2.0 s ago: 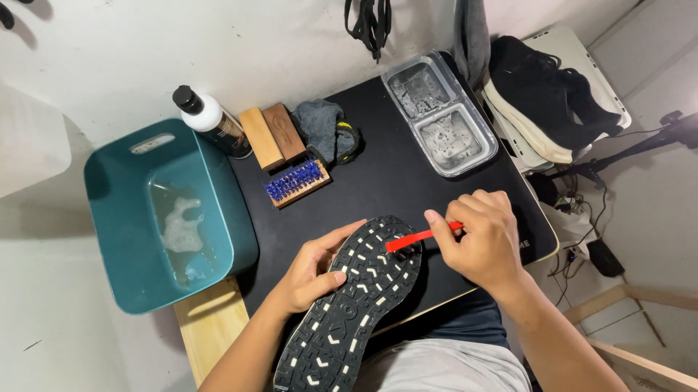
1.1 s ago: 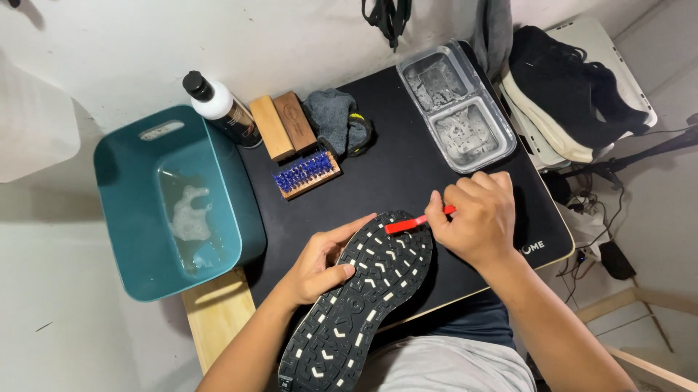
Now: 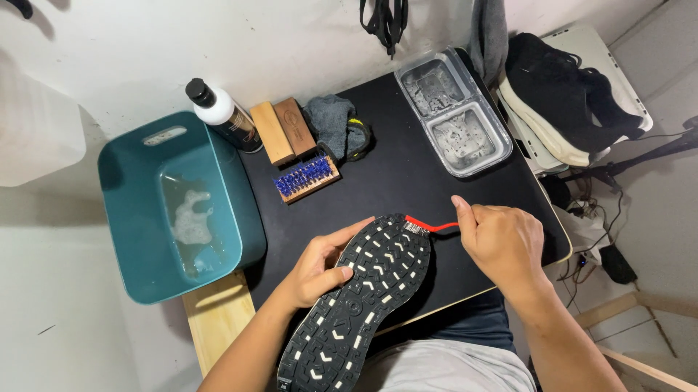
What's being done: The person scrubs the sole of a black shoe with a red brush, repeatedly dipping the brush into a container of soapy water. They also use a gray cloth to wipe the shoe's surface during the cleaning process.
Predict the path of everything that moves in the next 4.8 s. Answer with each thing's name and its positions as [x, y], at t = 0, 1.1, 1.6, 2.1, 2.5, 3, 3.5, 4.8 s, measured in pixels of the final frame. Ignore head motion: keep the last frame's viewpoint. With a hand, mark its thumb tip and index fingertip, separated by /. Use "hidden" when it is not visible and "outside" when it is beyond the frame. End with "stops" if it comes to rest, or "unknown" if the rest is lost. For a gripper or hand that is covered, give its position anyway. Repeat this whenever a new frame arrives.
black shoe with black-and-white tread: [353, 305] [353, 304] [354, 303] [353, 305] [352, 303] [351, 305] [345, 307] [338, 295]
red brush: [438, 228] [438, 223] [439, 224] [449, 229] [446, 230] [446, 238] [447, 240] [455, 247]
left hand: [352, 270]/[377, 217] [352, 270]/[377, 217] [353, 269]/[378, 217] [352, 271]/[377, 218] [346, 269]/[369, 220] [351, 267]/[373, 216] [342, 261]/[366, 219] [339, 365]/[265, 322]
right hand: [461, 203]/[483, 241] [453, 205]/[475, 235] [455, 203]/[476, 236] [462, 205]/[487, 239] [462, 205]/[478, 242] [467, 211]/[477, 252] [469, 213]/[478, 253] [477, 223]/[496, 260]

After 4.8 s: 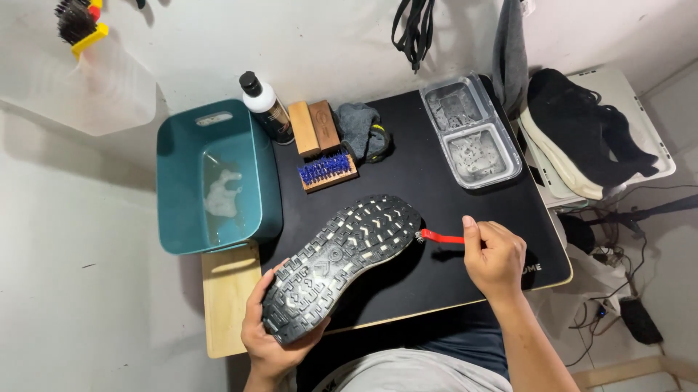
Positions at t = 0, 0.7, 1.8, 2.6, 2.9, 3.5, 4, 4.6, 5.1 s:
black shoe with black-and-white tread: [338, 262] [363, 272] [356, 265] [351, 265] [351, 265] [352, 267] [351, 267] [345, 273] [352, 271]
red brush: [449, 238] [444, 241] [443, 237] [446, 236] [443, 236] [442, 238] [417, 250] [384, 228] [396, 210]
left hand: [329, 323]/[272, 273] [285, 305]/[306, 251] [363, 235]/[393, 204] [347, 242]/[381, 195] [348, 223]/[381, 200] [353, 223]/[380, 206] [356, 222]/[380, 205] [357, 218]/[380, 205] [361, 219]/[380, 205]
right hand: [471, 218]/[486, 254] [467, 219]/[480, 253] [466, 212]/[471, 251] [469, 213]/[473, 252] [467, 213]/[472, 251] [466, 214]/[471, 252] [435, 221]/[451, 258] [399, 200]/[421, 231] [415, 181]/[436, 209]

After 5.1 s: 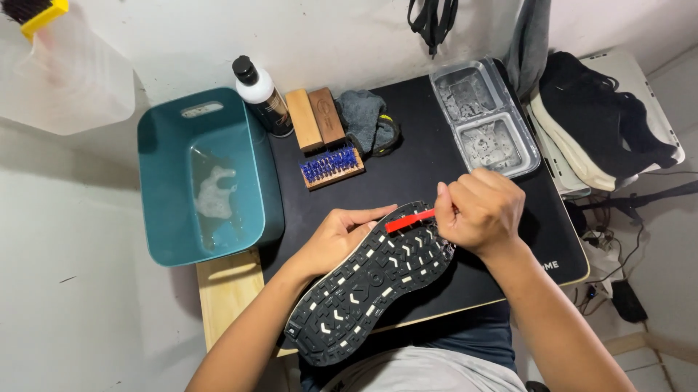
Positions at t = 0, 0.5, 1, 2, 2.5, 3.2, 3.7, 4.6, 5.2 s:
red brush: [420, 217] [397, 236] [428, 210] [438, 204] [433, 216] [456, 209] [464, 211] [464, 210] [477, 216]
left hand: [377, 224]/[398, 207] [375, 223]/[394, 207] [380, 221]/[399, 207] [381, 224]/[400, 210] [385, 223]/[405, 208] [386, 222]/[406, 210] [388, 223]/[407, 208] [393, 222]/[411, 212] [393, 219]/[411, 209]
right hand: [443, 185]/[463, 214] [417, 204]/[440, 235] [452, 178]/[470, 209] [466, 178]/[479, 211] [464, 193]/[471, 228] [489, 193]/[494, 228] [497, 196]/[501, 230] [496, 199]/[499, 231] [508, 208]/[510, 236]

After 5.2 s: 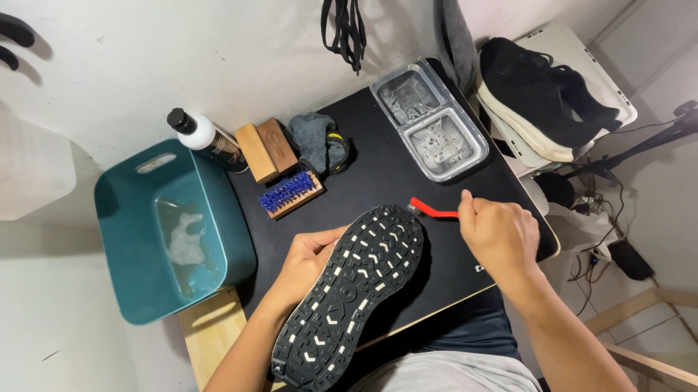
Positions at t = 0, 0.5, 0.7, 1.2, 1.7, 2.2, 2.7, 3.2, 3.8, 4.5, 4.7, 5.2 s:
red brush: [441, 213] [461, 235] [461, 238] [421, 257] [429, 251] [425, 259] [437, 237] [431, 246] [431, 242] [441, 217] [435, 225] [437, 232]
left hand: [349, 236]/[366, 222] [344, 237]/[364, 225] [345, 270]/[362, 225] [339, 267]/[361, 234] [343, 267]/[361, 230] [340, 263]/[361, 229] [343, 265]/[363, 232] [343, 265]/[364, 231] [341, 265]/[366, 236] [340, 266]/[367, 237] [339, 265]/[365, 232] [338, 265]/[358, 228]
right hand: [466, 200]/[477, 226] [483, 224]/[496, 252] [480, 224]/[503, 257] [425, 234]/[462, 250] [428, 227]/[465, 240] [421, 236]/[459, 249] [436, 213]/[470, 225] [426, 220]/[462, 231] [427, 217]/[459, 226] [444, 207]/[478, 221] [447, 226]/[464, 234] [477, 251]/[448, 233]

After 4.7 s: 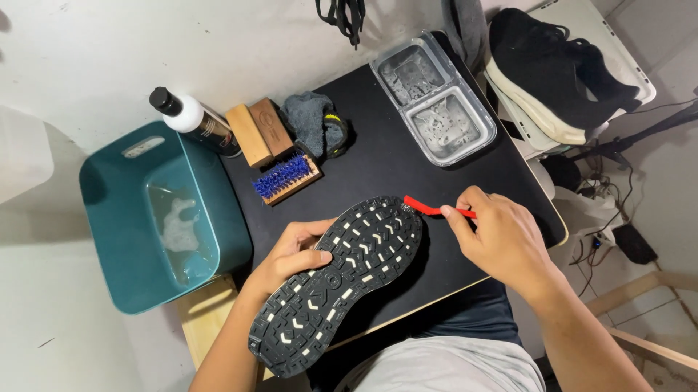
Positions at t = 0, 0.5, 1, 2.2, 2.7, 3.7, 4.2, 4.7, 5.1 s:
red brush: [436, 211] [438, 219] [401, 253] [365, 248] [328, 265] [319, 259] [345, 215] [345, 206] [340, 217]
left hand: [334, 255]/[362, 220] [334, 255]/[355, 216] [332, 225]/[352, 219] [322, 220]/[333, 206] stops
right hand: [448, 213]/[466, 221] [479, 239]/[449, 220] [407, 238]/[443, 261] [378, 213]/[405, 248] [326, 236]/[361, 258] [313, 231]/[350, 241] [343, 184]/[377, 201] [343, 176]/[378, 193] [336, 187]/[373, 204]

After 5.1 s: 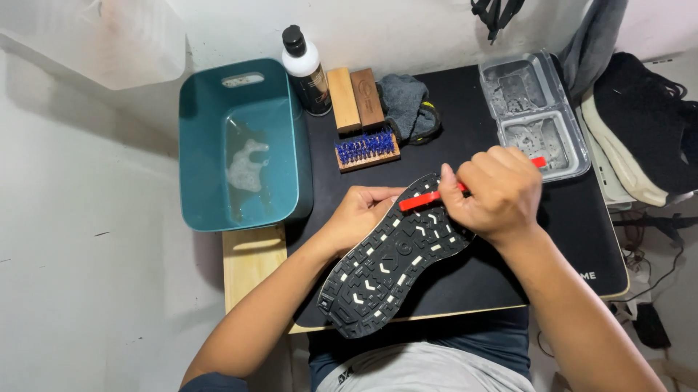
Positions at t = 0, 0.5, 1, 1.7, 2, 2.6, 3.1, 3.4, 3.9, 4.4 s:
black shoe with black-and-white tread: [393, 255] [396, 252] [399, 253] [400, 252] [402, 254] [402, 252] [403, 243] stops
red brush: [435, 196] [432, 259] [440, 272] [480, 250] [513, 236] [519, 231] [470, 217] [478, 218] [467, 232] [480, 233]
left hand: [399, 201]/[413, 192] [400, 197]/[414, 188] [401, 198]/[415, 189] [405, 197]/[420, 187] [407, 197]/[421, 187] [409, 197]/[421, 188] [402, 197]/[408, 178] stops
right hand: [445, 165]/[472, 193] [439, 227]/[464, 256] [461, 246]/[470, 276] [514, 228]/[515, 264] [541, 217]/[545, 251] [537, 213]/[547, 250] [496, 269]/[475, 224] [504, 267]/[484, 226] [497, 289]/[471, 240] [508, 280]/[485, 242]

